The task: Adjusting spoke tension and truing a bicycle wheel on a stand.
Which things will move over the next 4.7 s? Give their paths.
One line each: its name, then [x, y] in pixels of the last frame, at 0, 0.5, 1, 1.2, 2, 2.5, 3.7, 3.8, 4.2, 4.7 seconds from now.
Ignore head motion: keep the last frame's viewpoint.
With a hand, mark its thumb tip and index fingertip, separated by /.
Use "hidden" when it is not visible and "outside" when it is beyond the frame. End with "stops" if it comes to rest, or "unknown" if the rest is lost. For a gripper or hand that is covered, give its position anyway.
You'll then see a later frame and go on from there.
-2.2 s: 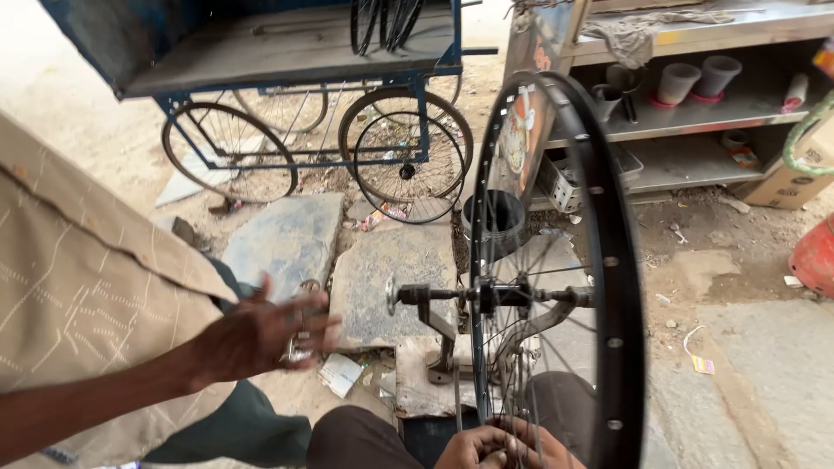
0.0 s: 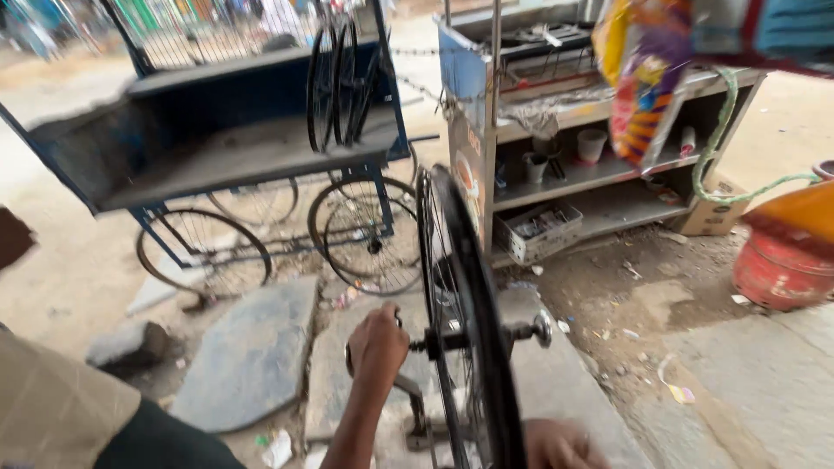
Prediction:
black spoked bicycle wheel: [467, 326] [495, 341] [480, 338] [503, 350] [488, 382] [488, 382] [488, 382] [488, 382] [482, 323] [502, 322]
left hand: [396, 331]/[393, 311] [386, 332]/[389, 326] [381, 334]/[382, 321] [381, 330]/[388, 312] outside outside outside outside [342, 341]/[341, 335] [357, 346]/[359, 370]

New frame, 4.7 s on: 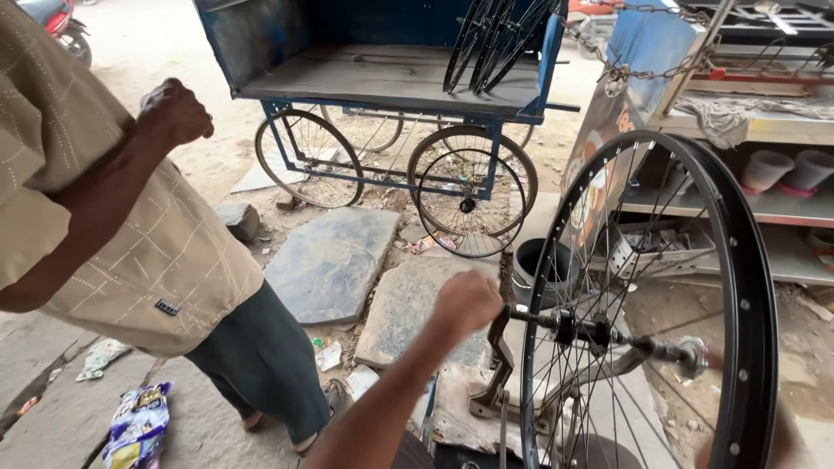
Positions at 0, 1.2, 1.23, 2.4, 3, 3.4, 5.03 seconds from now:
black spoked bicycle wheel: [639, 319] [638, 318] [638, 318] [638, 318] [638, 328] [642, 308] [364, 187]
truing stand screw with round silver knob: [688, 356] [669, 357] [673, 360] [659, 357] [691, 357] stops
left hand: [492, 290]/[488, 312] [506, 294]/[502, 307] [507, 293]/[503, 305] [498, 293]/[493, 310] [585, 305]/[565, 285] [581, 347]/[578, 304] [381, 170]/[362, 151]
right hand: [673, 349]/[689, 346] [656, 326]/[649, 326] [659, 333]/[654, 328] [657, 355]/[651, 355] [696, 322]/[700, 310] [627, 421]/[617, 410] [818, 212]/[774, 163]

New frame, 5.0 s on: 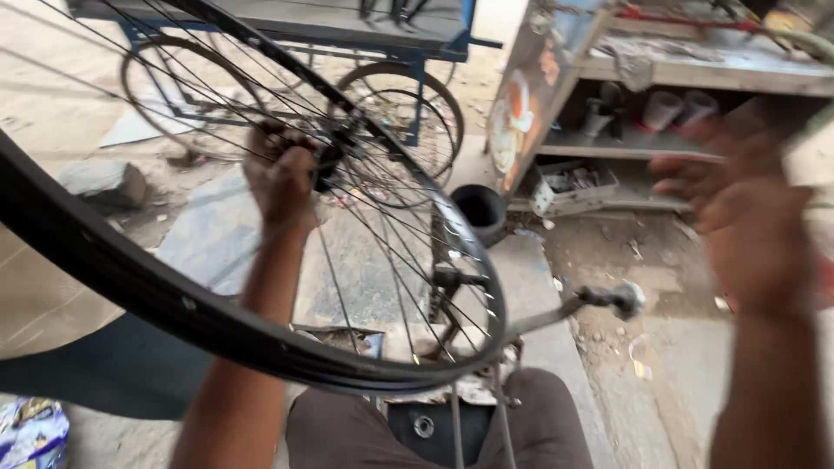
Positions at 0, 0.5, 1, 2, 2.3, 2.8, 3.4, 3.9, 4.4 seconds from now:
black spoked bicycle wheel: [287, 176] [234, 207] [215, 213] [187, 207] [170, 170] [349, 178] stops
left hand: [305, 154]/[280, 133] [257, 175]/[225, 161] [248, 193]/[222, 177] [202, 199]/[187, 186] [135, 146]/[105, 128] [176, 320]/[172, 306] [263, 169]/[268, 156] [409, 394]/[420, 366] outside/[503, 448]
right hand: [743, 167]/[701, 121] [593, 100]/[580, 39] [565, 142]/[611, 104] [437, 86]/[437, 107] [416, 101]/[422, 121] [451, 163]/[459, 176] [437, 212]/[443, 235] [441, 261]/[435, 262] [443, 231]/[431, 244]

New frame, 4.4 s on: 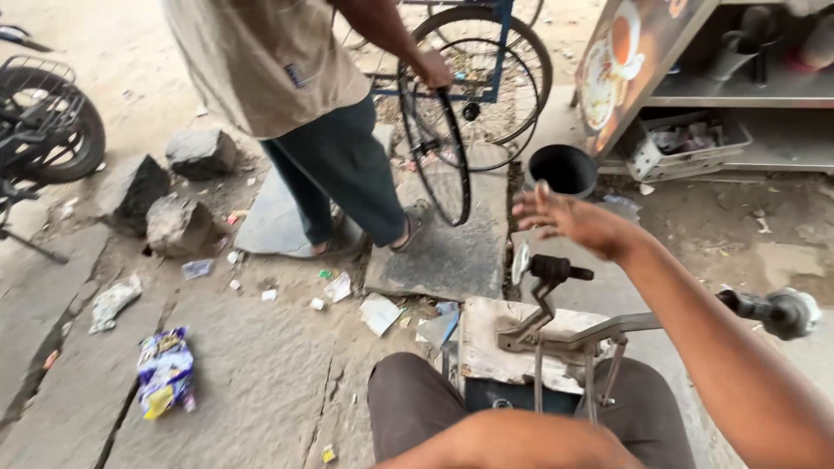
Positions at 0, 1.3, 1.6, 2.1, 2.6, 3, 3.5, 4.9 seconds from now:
left hand: outside/[620, 463] [591, 268]/[563, 284] [604, 279]/[576, 285] [599, 278]/[574, 286] [593, 277]/[576, 285] [590, 277]/[575, 287] [590, 283]/[576, 296] [587, 280]/[574, 281]

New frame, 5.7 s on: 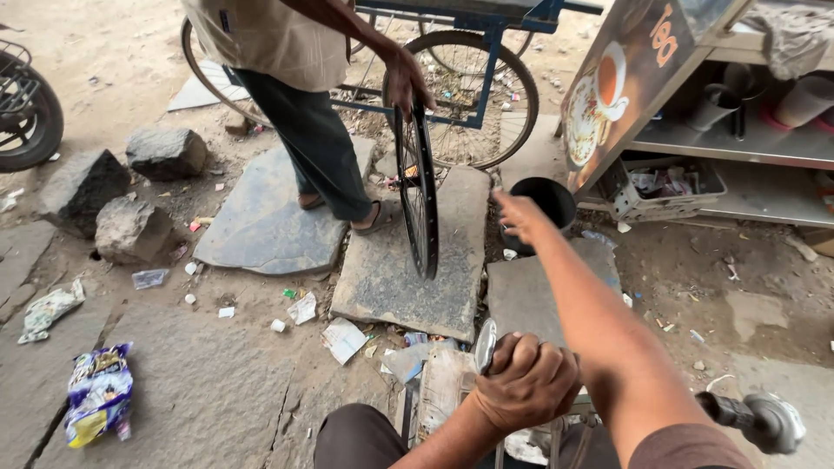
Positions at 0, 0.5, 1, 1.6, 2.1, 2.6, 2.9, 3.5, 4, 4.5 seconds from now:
black spoked bicycle wheel: [417, 172] [405, 208] [508, 127] outside [654, 337] [519, 360] [434, 267] [659, 355] [677, 360] [664, 365]
left hand: [572, 372]/[564, 356] [568, 366]/[570, 356] [567, 361]/[560, 359] [560, 390]/[567, 367] [361, 284]/[502, 171] unknown
right hand: [496, 190]/[502, 201] [401, 218]/[402, 225] [508, 154]/[515, 160] [832, 152]/[785, 155] outside/[598, 451] [648, 431]/[582, 426] [748, 468]/[717, 449] [600, 367]/[584, 347] [633, 385]/[614, 362] [627, 397]/[609, 367]

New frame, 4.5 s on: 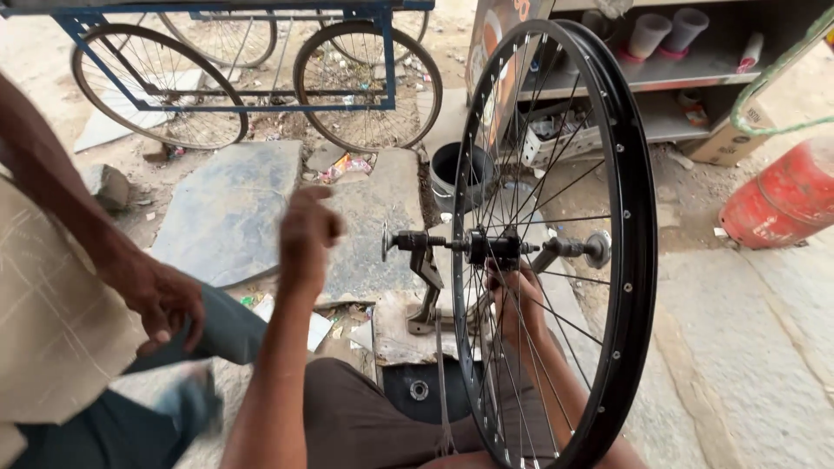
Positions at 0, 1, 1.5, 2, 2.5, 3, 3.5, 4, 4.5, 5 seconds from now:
black spoked bicycle wheel: [541, 248] [499, 255] [516, 265] [549, 261] [527, 266] [519, 266] [476, 256] [488, 257] [499, 260] [504, 268]
truing stand screw with round silver knob: [597, 249] [597, 249] [597, 249] [597, 249] [594, 250] [590, 252] [594, 261] [586, 265] [593, 268] [588, 273]
left hand: [309, 199]/[343, 194] [471, 202]/[458, 201] [349, 200]/[367, 225] [349, 152]/[363, 171] [498, 230]/[481, 227] [486, 234]/[479, 242] [491, 228]/[476, 255] [502, 220]/[476, 248] [505, 231]/[481, 236] [483, 247]/[479, 247]
right hand: [512, 272]/[501, 259] [498, 270]/[492, 258] [489, 278]/[483, 267] [495, 283]/[493, 271] [493, 273]/[485, 266] [597, 258]/[594, 238] [585, 269]/[583, 237] [632, 255]/[579, 266] [607, 270]/[585, 251] [598, 267]/[579, 261]

